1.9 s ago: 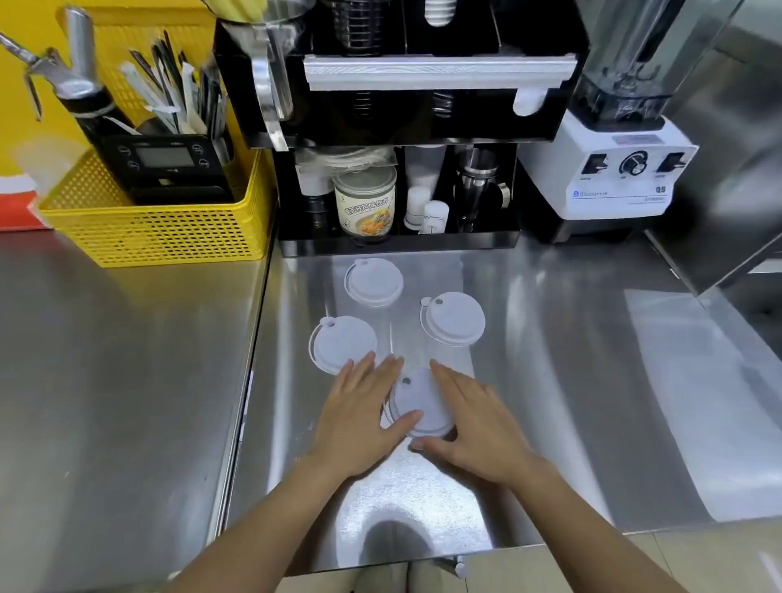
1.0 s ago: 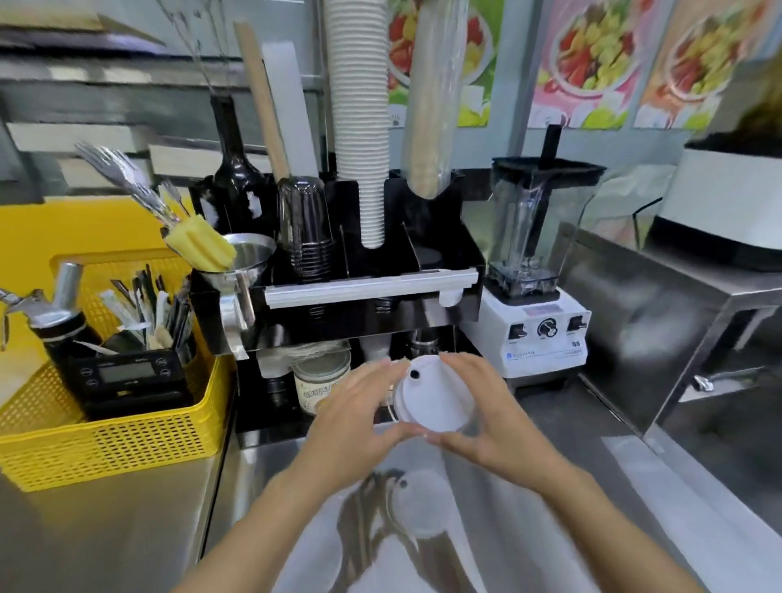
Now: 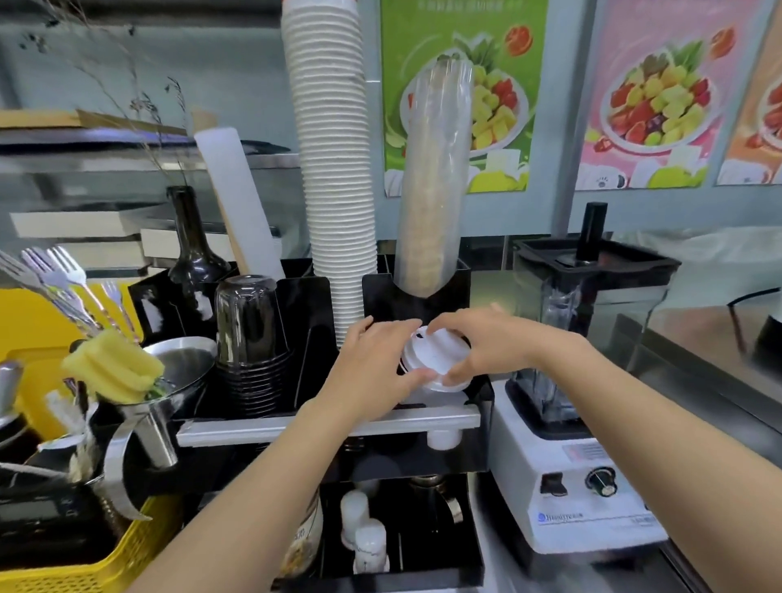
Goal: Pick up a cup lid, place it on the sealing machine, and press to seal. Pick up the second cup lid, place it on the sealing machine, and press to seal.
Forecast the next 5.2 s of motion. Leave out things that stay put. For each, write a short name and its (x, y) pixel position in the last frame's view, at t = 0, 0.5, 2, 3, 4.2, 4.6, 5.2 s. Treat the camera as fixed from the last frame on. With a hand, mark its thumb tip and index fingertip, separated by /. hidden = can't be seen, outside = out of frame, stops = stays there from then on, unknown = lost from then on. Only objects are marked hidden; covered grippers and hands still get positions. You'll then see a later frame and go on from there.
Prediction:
white plastic cup lid: (437, 357) (435, 384) (434, 397) (437, 398) (437, 398) (437, 398) hidden
white plastic cup lid: outside outside outside outside (436, 447) (440, 350) (436, 388)
left hand: (440, 365)/(424, 312) (437, 395)/(422, 370) (429, 385)/(422, 393) outside (409, 479)/(403, 404) (423, 359)/(425, 314) (422, 381)/(424, 381)
right hand: (436, 377)/(422, 325) (439, 401)/(415, 368) (442, 400)/(438, 385) outside (418, 488)/(443, 412) (433, 362)/(442, 328) (432, 398)/(429, 364)

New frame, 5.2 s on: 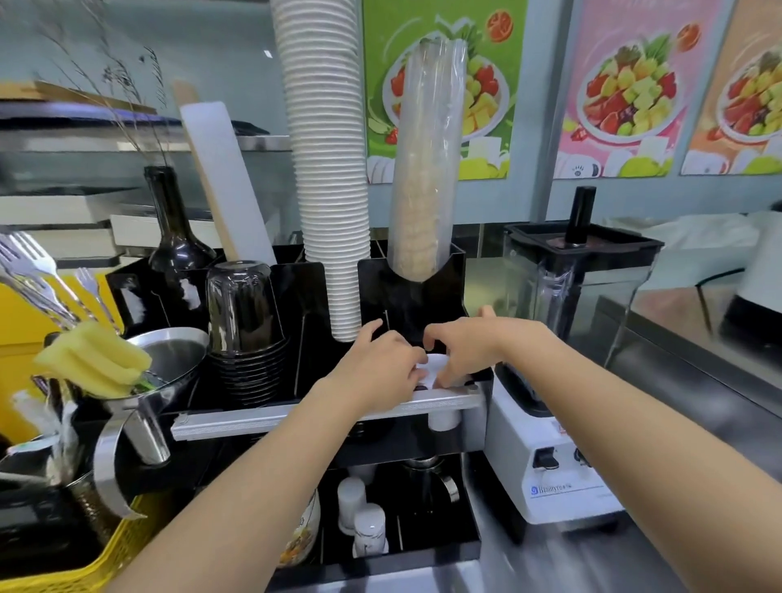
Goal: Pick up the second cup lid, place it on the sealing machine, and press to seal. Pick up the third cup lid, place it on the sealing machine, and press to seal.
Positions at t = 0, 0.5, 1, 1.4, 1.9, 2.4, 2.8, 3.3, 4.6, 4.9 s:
white plastic cup lid: outside outside outside outside outside outside (330, 466) (443, 330) (433, 367) (433, 365)
left hand: (421, 364)/(421, 364) (427, 364)/(410, 386) (413, 365)/(398, 316) (280, 558)/(268, 484) outside outside/(255, 583) (306, 536)/(301, 461) (450, 346)/(429, 313) (442, 374)/(417, 362) (443, 372)/(414, 359)
right hand: (432, 381)/(426, 347) (449, 377)/(444, 371) (422, 348)/(423, 295) (300, 585)/(317, 486) outside/(288, 592) outside/(270, 572) (318, 527)/(319, 435) (449, 352)/(440, 302) (444, 388)/(406, 360) (450, 386)/(407, 362)

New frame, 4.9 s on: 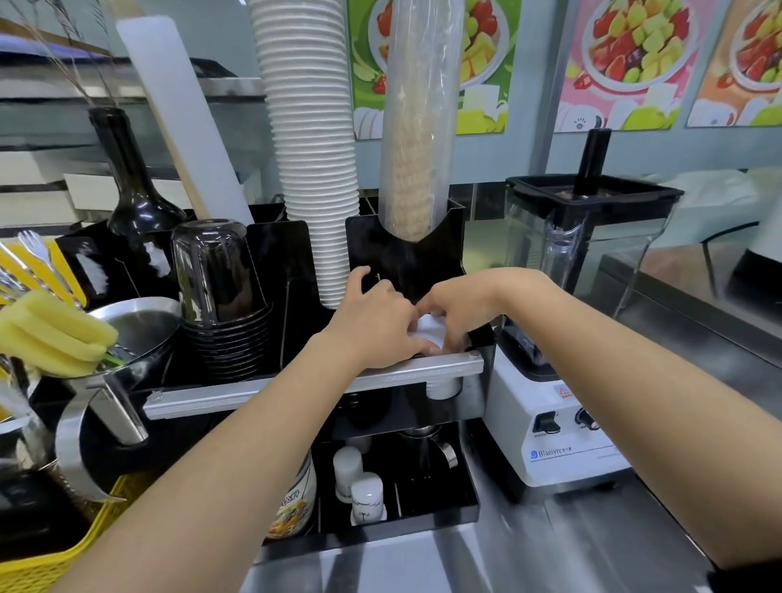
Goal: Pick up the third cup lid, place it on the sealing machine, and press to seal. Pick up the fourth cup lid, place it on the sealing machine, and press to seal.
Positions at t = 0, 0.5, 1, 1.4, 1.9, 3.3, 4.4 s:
white plastic cup lid: (430, 331) (436, 338) (424, 348) (424, 348) (424, 348) hidden hidden
white plastic cup lid: outside outside outside outside outside (447, 333) (438, 334)
left hand: (441, 339)/(409, 326) (441, 341)/(408, 341) (421, 308)/(401, 300) (244, 415)/(239, 343) outside (438, 363)/(432, 317) (430, 337)/(420, 339)
right hand: (448, 353)/(402, 329) (454, 349)/(410, 330) (431, 318)/(407, 270) (310, 389)/(310, 281) outside (450, 369)/(440, 296) (437, 348)/(420, 326)

